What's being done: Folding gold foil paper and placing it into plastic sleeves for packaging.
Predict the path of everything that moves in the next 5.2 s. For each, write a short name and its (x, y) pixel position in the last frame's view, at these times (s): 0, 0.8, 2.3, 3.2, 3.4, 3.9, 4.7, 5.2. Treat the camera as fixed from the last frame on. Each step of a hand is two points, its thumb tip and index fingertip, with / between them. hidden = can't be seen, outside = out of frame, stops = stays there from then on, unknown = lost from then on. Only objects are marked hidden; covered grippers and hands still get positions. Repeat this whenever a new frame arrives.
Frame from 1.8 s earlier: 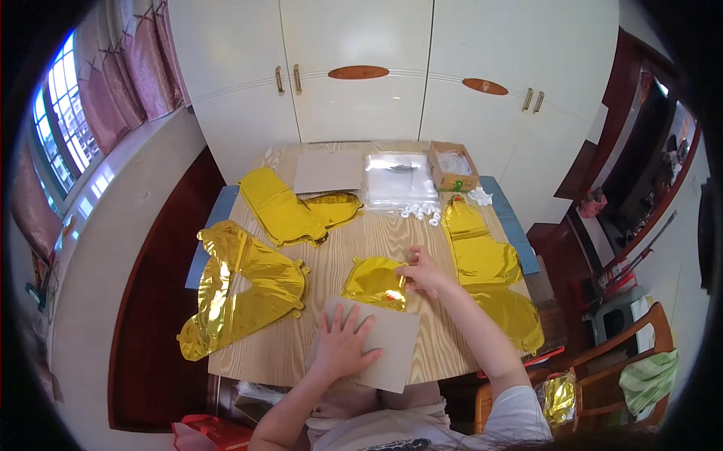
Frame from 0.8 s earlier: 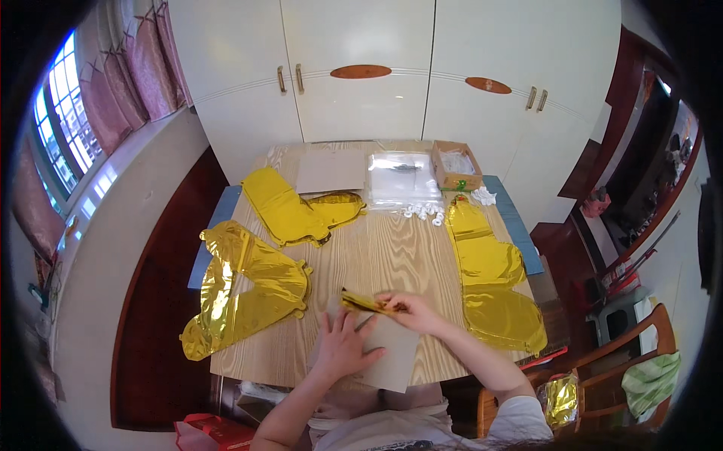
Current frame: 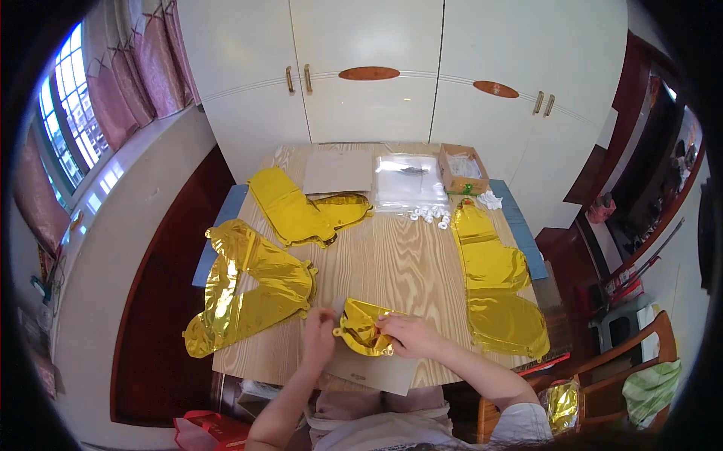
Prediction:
grey cardboard backing card: (367, 347) (370, 348) (370, 348) (370, 348) (370, 348) (370, 348) (368, 349) (344, 389)
left hand: (337, 324)/(334, 312) (352, 324)/(344, 302) (371, 332)/(364, 304) (365, 340)/(355, 307) (352, 355)/(342, 323) (386, 345)/(378, 310) (369, 391)/(378, 369) (329, 416)/(347, 404)
right hand: (392, 341)/(382, 330) (383, 356)/(376, 335) (383, 355)/(375, 340) (392, 354)/(397, 329) (393, 337)/(398, 327) (389, 331)/(388, 321) (379, 328)/(378, 310) (378, 334)/(370, 312)

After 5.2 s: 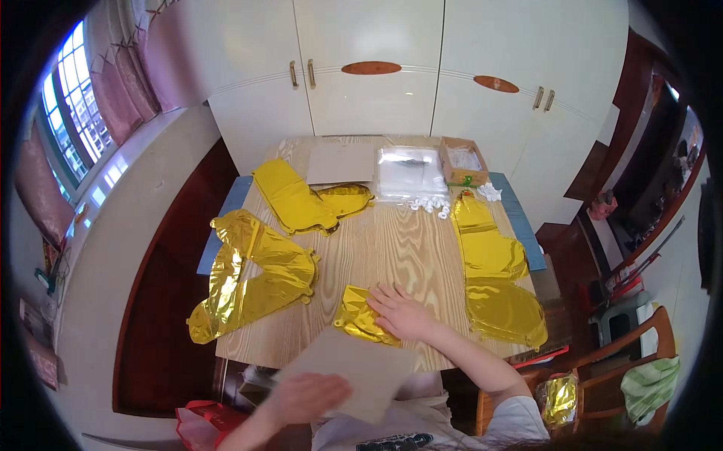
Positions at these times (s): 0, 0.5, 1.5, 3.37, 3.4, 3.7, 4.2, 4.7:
small folded gold foil balloon: (367, 316) (360, 348) (361, 356) (370, 330) (371, 330) (375, 330) stops
grey cardboard backing card: (345, 372) (384, 281) (390, 278) (383, 329) stops
left hand: (330, 399)/(347, 386) (372, 308)/(385, 293) (360, 381)/(368, 363) (355, 319)/(363, 318) (355, 319)/(362, 318) (359, 319)/(366, 317) (384, 349)/(383, 313) (371, 362)/(377, 311)
right hand: (378, 320)/(371, 299) (372, 342)/(361, 324) (399, 330)/(400, 296) (415, 307)/(408, 302) (409, 308)/(402, 298) (389, 344)/(395, 304) (388, 349)/(397, 303) (393, 359)/(398, 305)

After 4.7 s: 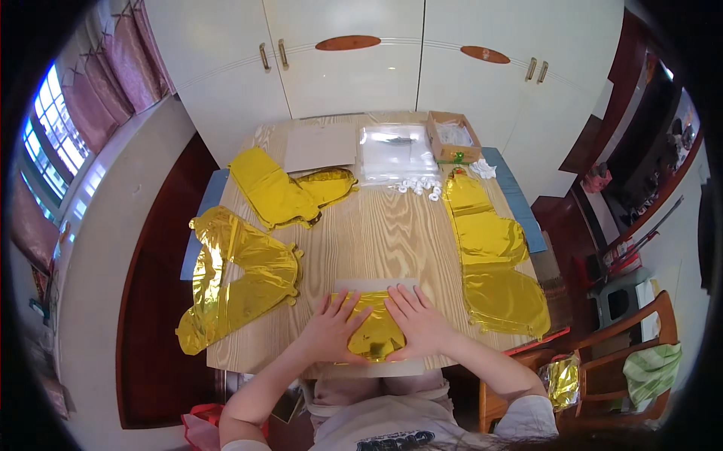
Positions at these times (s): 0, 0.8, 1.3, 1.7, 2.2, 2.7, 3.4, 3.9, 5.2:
small folded gold foil balloon: (371, 326) (345, 372) (327, 347) (322, 343) (322, 350) (318, 357) (311, 346) (353, 358) (364, 362)
grey cardboard backing card: (376, 327) (353, 365) (331, 335) (325, 332) (327, 342) (323, 349) (316, 337) (357, 351) (370, 356)
clear plastic sleeve with printed warning: hidden hidden (399, 153) (395, 159) (391, 180) (406, 232) (406, 232) (403, 245) (397, 274)
clear plastic sleeve with printed warning: hidden hidden hidden hidden (391, 171) (401, 227) stops
left hand: (366, 362)/(368, 306) (330, 392)/(340, 383) (316, 373)/(314, 359) (311, 368)/(308, 356) (318, 378)/(316, 363) (316, 386)/(313, 373) (312, 375)/(310, 360) (340, 384)/(343, 371) (352, 383)/(357, 374)
right hand: (389, 357)/(391, 299) (386, 380)/(340, 339) (387, 156)/(397, 140) (390, 160)/(394, 154) (393, 197)/(399, 200) (444, 191)/(450, 183) (483, 169)/(489, 163) (399, 264)/(391, 254) (390, 300)/(391, 295)

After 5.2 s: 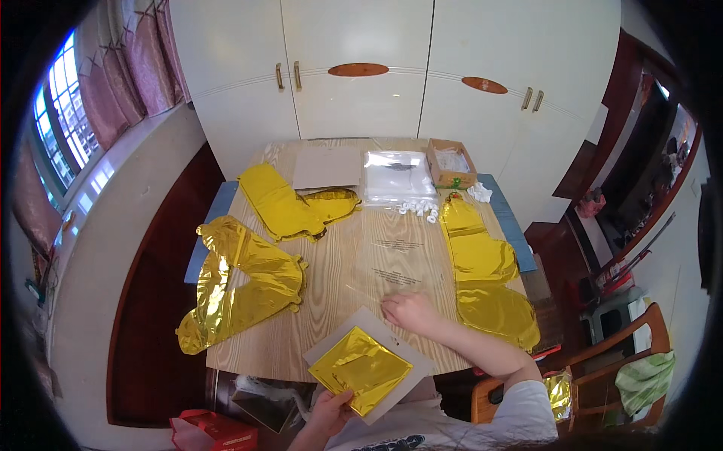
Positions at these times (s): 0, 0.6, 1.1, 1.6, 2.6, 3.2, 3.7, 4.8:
small folded gold foil balloon: (360, 370) (359, 373) (354, 370) (354, 363) (353, 362) (357, 365) (346, 376) (354, 375)
grey cardboard backing card: (367, 364) (367, 367) (360, 367) (357, 356) (355, 353) (362, 357) (347, 367) (352, 367)
clear plastic sleeve with printed warning: (394, 289) (394, 292) (390, 297) (392, 306) (376, 314) (377, 322) (353, 345) (351, 356)
left hand: (348, 390)/(353, 381) (345, 395)/(352, 385) (341, 390)/(346, 380) (344, 385)/(348, 376) (352, 385)/(354, 372) (359, 388)/(362, 376) (347, 399)/(346, 386) (336, 403)/(338, 396)
right hand: (387, 313)/(388, 308) (385, 312)/(386, 309) (384, 322)/(387, 315) (388, 329)/(387, 324) (375, 340)/(376, 336) (369, 345)/(368, 339) (349, 367)/(346, 360) (362, 379)/(360, 372)

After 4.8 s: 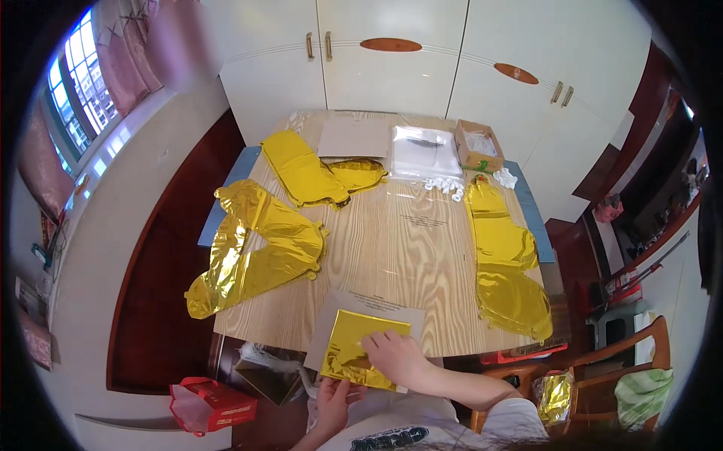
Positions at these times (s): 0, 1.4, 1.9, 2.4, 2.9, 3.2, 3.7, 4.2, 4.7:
small folded gold foil balloon: (366, 351) (366, 328) (368, 317) (373, 315) (377, 307) (378, 303) (390, 278) (393, 265) (394, 268)
grey cardboard backing card: (365, 342) (364, 324) (366, 312) (370, 309) (375, 303) (377, 300) (391, 272) (394, 259) (395, 261)
clear plastic sleeve with printed warning: (367, 329) (364, 325) (366, 316) (370, 314) (375, 307) (376, 304) (393, 275) (396, 263) (397, 265)
small white ribbon roll: hidden hidden hidden hidden hidden hidden (459, 196) (442, 195) hidden
left hand: (344, 378)/(347, 372) (355, 365)/(357, 364) (360, 367)/(362, 366) (362, 381)/(363, 382) (360, 341)/(367, 325) (358, 337)/(368, 319) (355, 291)/(366, 278) (358, 279)/(368, 264) (368, 284)/(372, 277)
right hand: (374, 355)/(374, 347) (368, 364)/(362, 348) (367, 353)/(363, 336) (381, 351)/(375, 335) (394, 343)/(384, 331) (404, 337)/(398, 327) (451, 215)/(449, 212) (446, 201)/(447, 197) (404, 297)/(413, 291)

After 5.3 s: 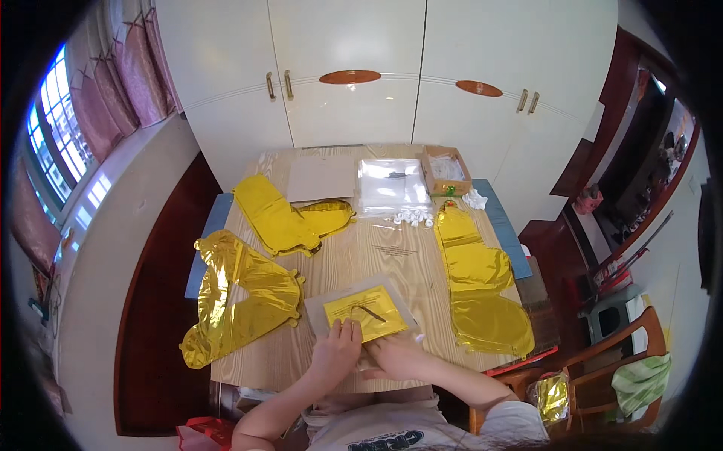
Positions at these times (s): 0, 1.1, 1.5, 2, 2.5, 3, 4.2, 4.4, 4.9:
left hand: (352, 342)/(353, 322) (384, 351)/(392, 327) (388, 351)/(395, 328) (382, 348)/(384, 320) (376, 352)/(379, 333) (376, 347)/(376, 341) stops
right hand: (361, 374)/(371, 345) (377, 244)/(375, 243) (352, 239)/(349, 236) (415, 355)/(407, 342) (405, 381)/(396, 369) (405, 386)/(396, 373) (409, 356)/(406, 346) (407, 349)/(406, 339) (401, 348)/(398, 337)

